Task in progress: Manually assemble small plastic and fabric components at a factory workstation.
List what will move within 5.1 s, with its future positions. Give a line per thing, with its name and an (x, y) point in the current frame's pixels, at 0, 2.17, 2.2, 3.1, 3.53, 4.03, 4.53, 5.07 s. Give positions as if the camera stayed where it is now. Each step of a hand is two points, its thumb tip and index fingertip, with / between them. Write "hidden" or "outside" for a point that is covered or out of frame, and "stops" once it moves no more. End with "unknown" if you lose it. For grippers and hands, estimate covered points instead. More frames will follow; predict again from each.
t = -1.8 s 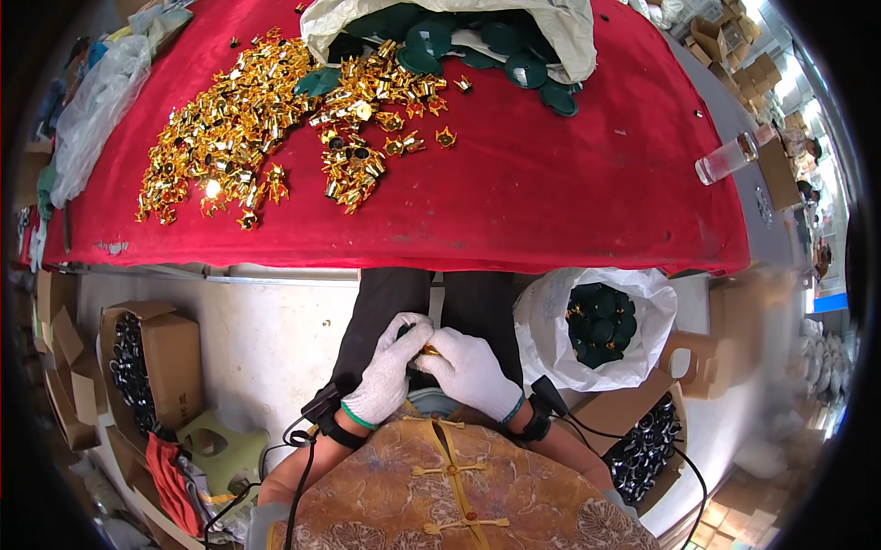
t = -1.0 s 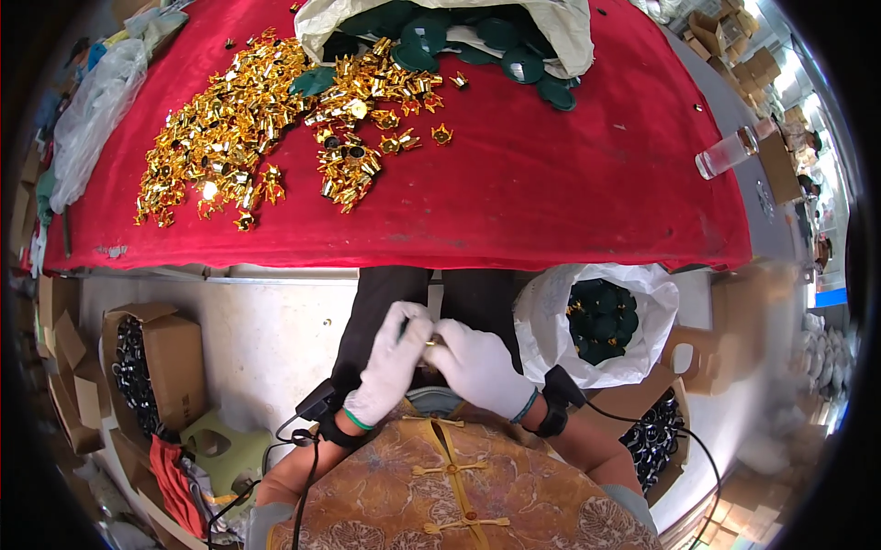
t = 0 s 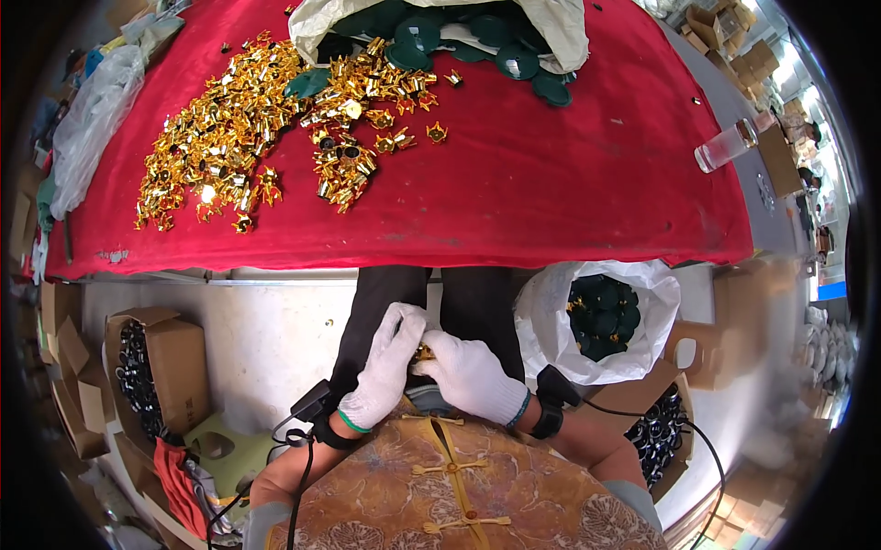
left hand: (418, 317)/(426, 323) (434, 338)/(427, 329) (432, 337)/(427, 330) (435, 331)/(433, 329) (425, 326)/(432, 328) (414, 318)/(426, 324) (425, 323)/(428, 326) (436, 340)/(427, 329)
right hand: (415, 366)/(424, 346) (426, 349)/(427, 367) (425, 350)/(427, 365) (416, 357)/(427, 337) (418, 366)/(427, 354) (411, 354)/(424, 342) (423, 346)/(425, 355) (432, 339)/(430, 357)

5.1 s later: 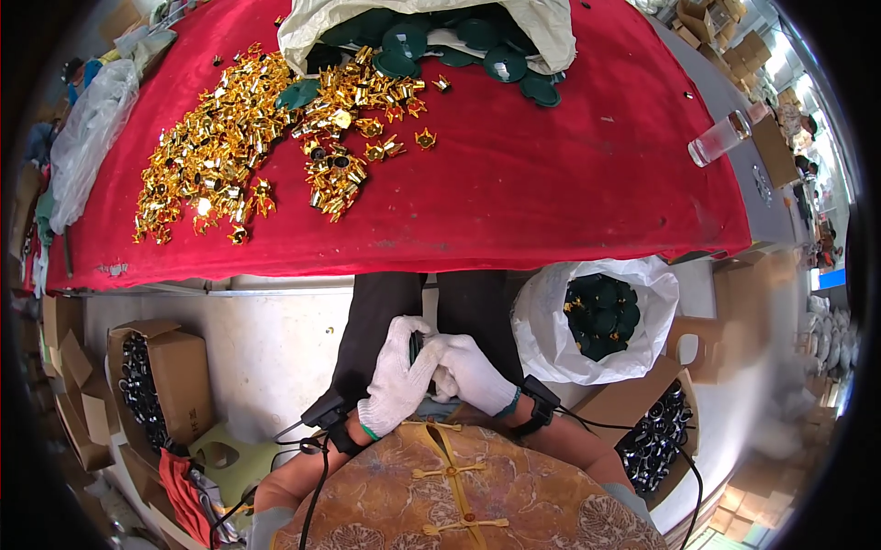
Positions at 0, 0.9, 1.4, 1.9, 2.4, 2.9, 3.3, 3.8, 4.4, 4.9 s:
green plastic disc: (416, 348) (436, 349) (437, 352) (417, 343) (406, 326) (331, 248) (319, 249) (319, 225) (321, 225) (317, 233)
gold crown-shaped cap: hidden hidden (449, 354) (433, 347) (423, 341) (352, 263) (328, 242) (325, 226) (323, 229) (317, 242)
printed woven sack of green discs: (427, 19) (427, 19) (427, 19) (427, 19) (427, 19) (427, 19) (427, 19) (427, 19) (427, 19) outside
small heap of gold caps: (351, 132) (351, 132) (351, 132) (351, 132) (351, 132) (348, 136) (364, 157) (365, 144) stops
left hand: (433, 345)/(423, 334) (459, 356)/(452, 327) (462, 360)/(459, 329) (424, 325)/(438, 320) (420, 324)/(429, 313) (343, 233)/(358, 221) (306, 211)/(335, 212) (307, 194)/(341, 195) (301, 196)/(349, 199) (297, 209)/(344, 213)
right hand: (428, 344)/(427, 361) (458, 349)/(454, 359) (455, 352)/(448, 357) (445, 267)/(451, 268) (438, 111)/(452, 82) (369, 106)/(374, 84) (322, 103)/(352, 89) (372, 62)/(383, 43) (473, 91)/(484, 82) (498, 16)/(508, 2)

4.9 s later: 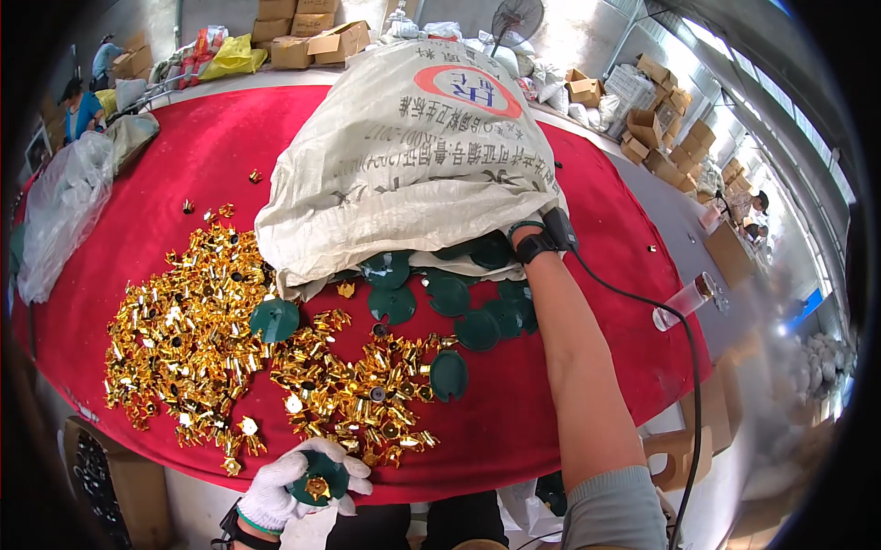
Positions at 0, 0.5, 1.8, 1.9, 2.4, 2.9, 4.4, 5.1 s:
green plastic disc: (317, 480) (317, 479) (320, 475) (324, 475) (334, 496) (368, 514) outside outside
gold crown-shaped cap: (318, 488) (318, 489) (324, 478) (327, 478) (349, 499) (385, 515) outside outside
stack of green plastic discs: hidden hidden hidden hidden (513, 351) (526, 354) (467, 520) (482, 448)
left hand: (294, 459)/(338, 456) (294, 458)/(340, 457) (301, 447)/(339, 444) (304, 449)/(341, 444) (329, 477)/(348, 461) (373, 498)/(385, 479) (389, 538)/(418, 540) (385, 534)/(425, 540)
right hand: (477, 201)/(487, 180) (485, 201)/(494, 180) (496, 308)/(481, 280) (497, 324)/(482, 295) (504, 371)/(506, 339) (528, 364)/(521, 335) (476, 506)/(468, 490) outside

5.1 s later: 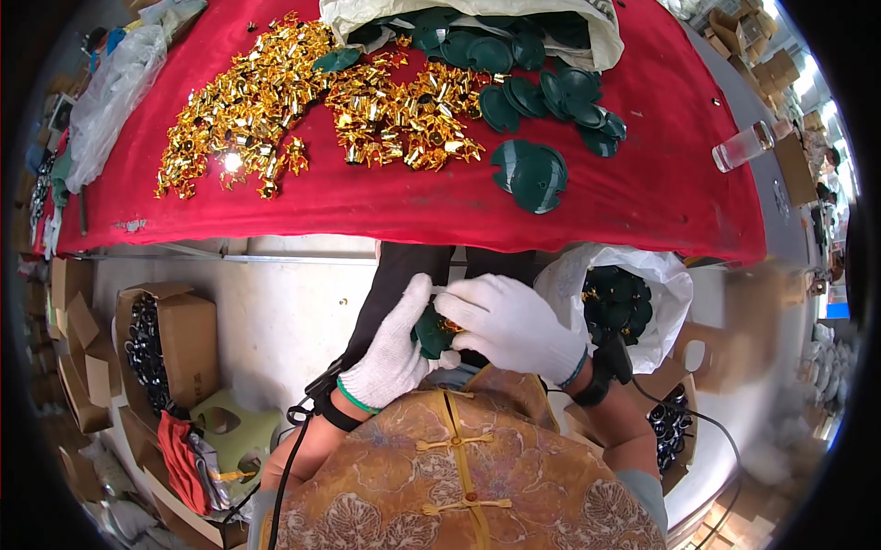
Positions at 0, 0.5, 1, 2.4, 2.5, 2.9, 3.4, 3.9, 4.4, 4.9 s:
green plastic disc: (434, 330) (441, 349) (444, 334) (438, 329) (432, 336) (428, 317) (433, 338) (461, 322) (450, 328) (445, 330)
gold crown-shaped cap: (450, 324) (452, 348) hidden hidden (441, 335) (441, 336) (441, 337) (483, 324) hidden hidden
left hand: (414, 276)/(456, 295) (436, 295)/(468, 325) (462, 334)/(453, 311) (456, 334)/(448, 312) (444, 320)/(443, 306) (447, 321)/(445, 314) (430, 306)/(445, 310) (457, 298)/(473, 306) (443, 279)/(475, 303) (443, 285)/(468, 304)
right hand: (459, 339)/(446, 304) (457, 365)/(458, 345) (452, 340)/(447, 348) (442, 335)/(440, 347) (431, 344)/(446, 326) (433, 332)/(441, 331) (433, 349)/(440, 325) (477, 335)/(473, 330) (528, 238)/(561, 173) (511, 210)/(530, 151)

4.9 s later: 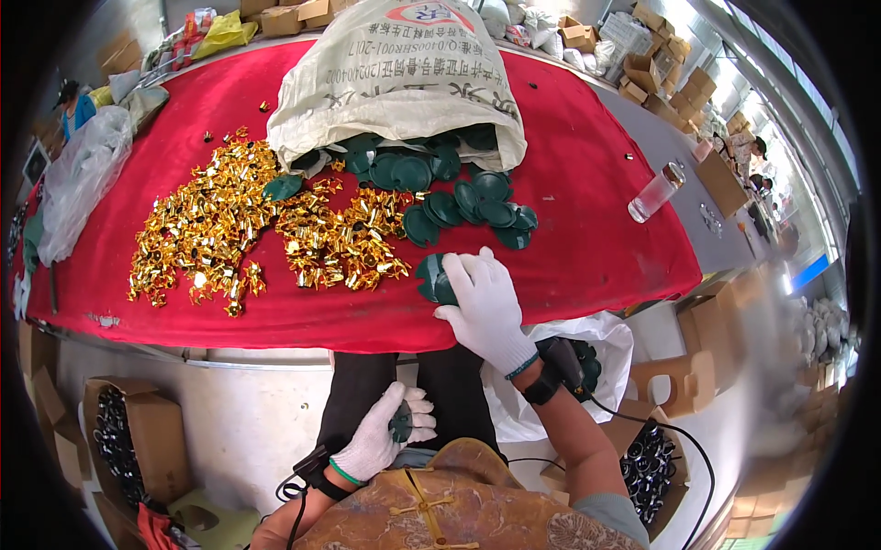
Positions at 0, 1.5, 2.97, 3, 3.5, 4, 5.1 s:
stack of green plastic discs: (440, 279) (404, 396) (405, 396) (405, 397) (402, 407) (432, 383) (415, 406)
left hand: (393, 384)/(418, 397) (382, 363)/(413, 359) (366, 368)/(399, 369) (368, 367)/(399, 369) (377, 374)/(402, 372) (388, 386)/(394, 371) (406, 385)/(408, 378)
right hand: (442, 312)/(450, 261) (404, 401)/(393, 348) (408, 420)/(400, 358) (410, 418)/(403, 355) (399, 424)/(392, 373) (418, 405)/(421, 348) (409, 425)/(403, 378)

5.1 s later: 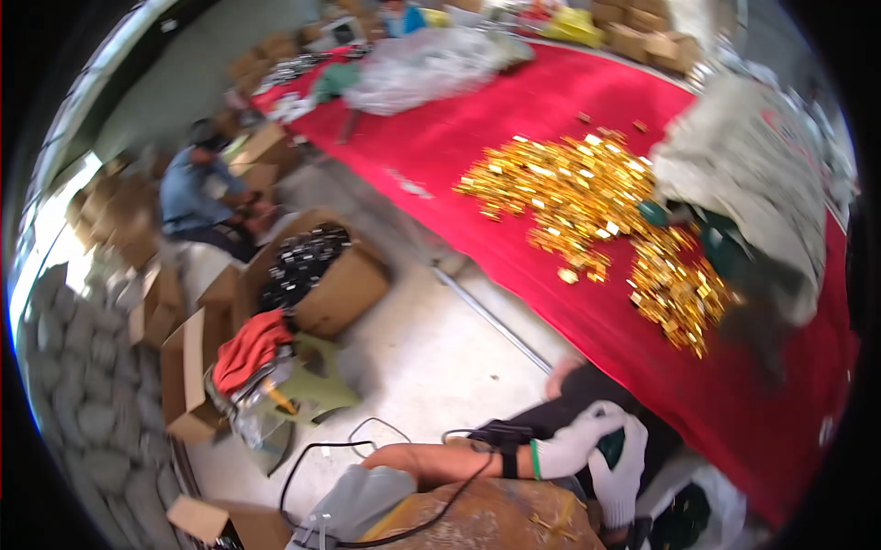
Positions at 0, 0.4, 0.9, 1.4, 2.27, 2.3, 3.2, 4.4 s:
stack of green plastic discs: (611, 446) (622, 437) (600, 424) (577, 410) (574, 412) (574, 411) (586, 417) (580, 431)
gold crown-shaped cap: hidden hidden hidden hidden (676, 317) (681, 315) (604, 430) hidden
left hand: (616, 426)/(621, 423) (620, 401)/(620, 412) (609, 447)/(625, 410) (588, 418)/(599, 402) (586, 417)/(596, 403) (586, 417)/(595, 402) (603, 409)/(609, 403) (595, 449)/(598, 421)
right hand: (588, 457)/(620, 420) (610, 447)/(633, 407) (569, 451)/(607, 405) (650, 371)/(673, 344) (671, 327)/(675, 309) (674, 325)/(679, 306) (601, 439)/(608, 416) (588, 445)/(585, 436)

